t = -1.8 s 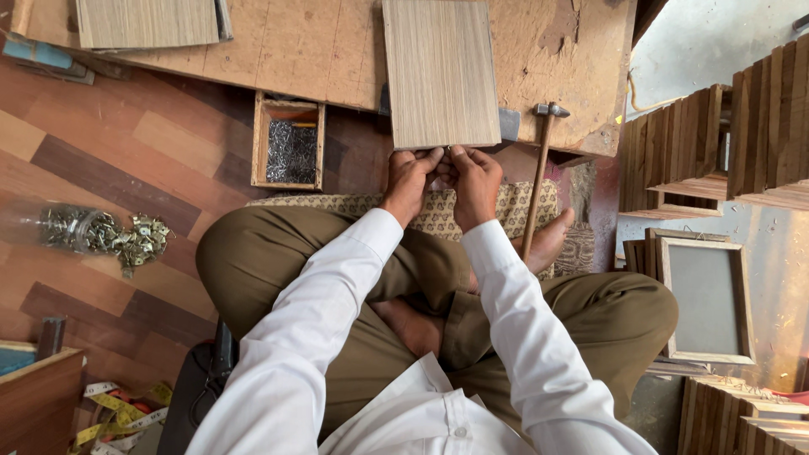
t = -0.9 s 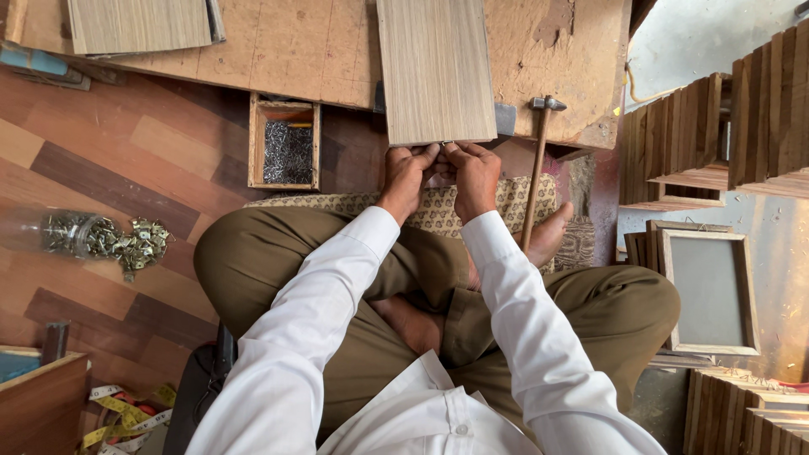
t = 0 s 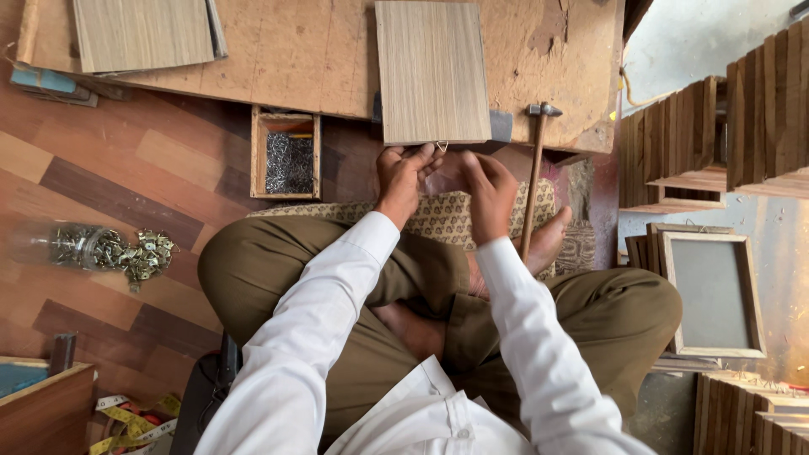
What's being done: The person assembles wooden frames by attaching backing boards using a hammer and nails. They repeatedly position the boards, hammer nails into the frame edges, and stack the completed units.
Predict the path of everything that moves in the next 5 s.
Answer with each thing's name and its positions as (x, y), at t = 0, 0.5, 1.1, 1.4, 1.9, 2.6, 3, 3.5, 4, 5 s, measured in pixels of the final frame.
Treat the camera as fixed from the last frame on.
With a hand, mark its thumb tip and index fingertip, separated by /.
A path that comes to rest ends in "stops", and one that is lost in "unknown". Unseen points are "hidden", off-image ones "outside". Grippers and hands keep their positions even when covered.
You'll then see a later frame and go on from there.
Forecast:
wooden frame with wood-grain backing board: (432, 72) (432, 72) (432, 72) (432, 72) (432, 72) (432, 72) (435, 41) (428, 48) stops
small triangular metal hanger: (441, 147) (437, 119) stops
left hand: (428, 144)/(430, 138) (405, 139)/(398, 144) (286, 171)/(291, 168) (284, 171)/(292, 169) (297, 136)/(301, 140) (422, 90)/(424, 89) (427, 87)/(425, 85) (423, 79)/(425, 77) (421, 77)/(420, 74) (416, 73)/(418, 66)
right hand: (470, 161)/(465, 161) (513, 235)/(531, 213) (508, 228)/(525, 213) (507, 227)/(526, 212) (508, 225)/(526, 209) (517, 221)/(537, 205) (444, 122)/(443, 121) (451, 126)/(451, 127) (448, 128)/(449, 128) (443, 124)/(444, 123)

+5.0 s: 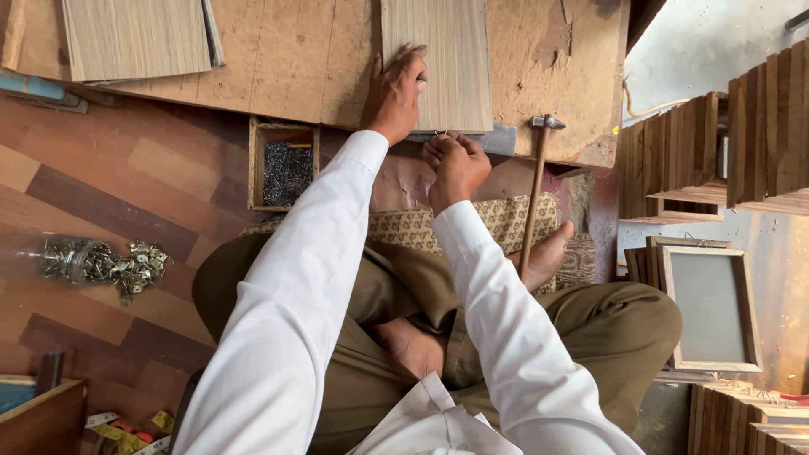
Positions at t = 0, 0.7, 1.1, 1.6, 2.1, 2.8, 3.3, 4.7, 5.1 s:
wooden frame with wood-grain backing board: (436, 61) (437, 61) (440, 61) (440, 61) (440, 61) (440, 61) (440, 61) (494, 67) (496, 139)
hammer with wooden handle: (535, 196) (535, 196) (535, 196) (537, 192) (530, 194) (491, 189) (534, 163) (548, 185) (548, 185)
left hand: (417, 82)/(420, 75) (417, 80)/(420, 74) (418, 101)/(420, 101) (435, 113)/(436, 112) (436, 117)/(438, 116) (439, 119)/(438, 117) (420, 109)/(431, 95) (462, 23)/(460, 24) (381, 83)/(385, 87)
right hand: (445, 134)/(446, 133) (444, 133)/(445, 132) (504, 215)/(522, 204) (516, 253)/(533, 232) (521, 239)/(504, 237) (502, 248)/(508, 234) (520, 247)/(527, 229) (535, 213)/(551, 194) (554, 205)/(543, 214)

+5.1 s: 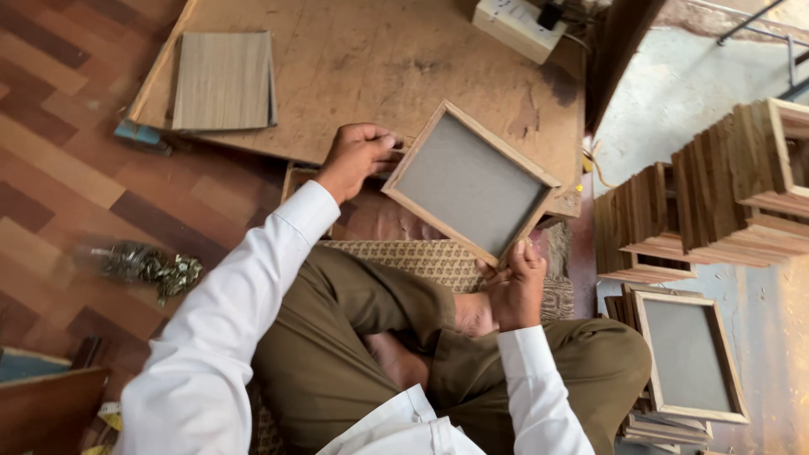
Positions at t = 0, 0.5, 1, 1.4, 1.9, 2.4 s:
wooden frame with wood-grain backing board: (471, 183) (437, 133) stops
small dark nail: hidden hidden hidden (347, 173) (437, 174) (437, 177)
left hand: (387, 142)/(390, 146) (317, 220)/(326, 217) (315, 214)/(316, 212) (354, 175)/(352, 178) (436, 174)/(438, 174) (438, 181)/(439, 180)
right hand: (522, 240)/(514, 247) (459, 182)/(460, 159) (509, 275)/(526, 263) (509, 284)/(518, 267) (505, 280)/(514, 266) (507, 272)/(492, 272)

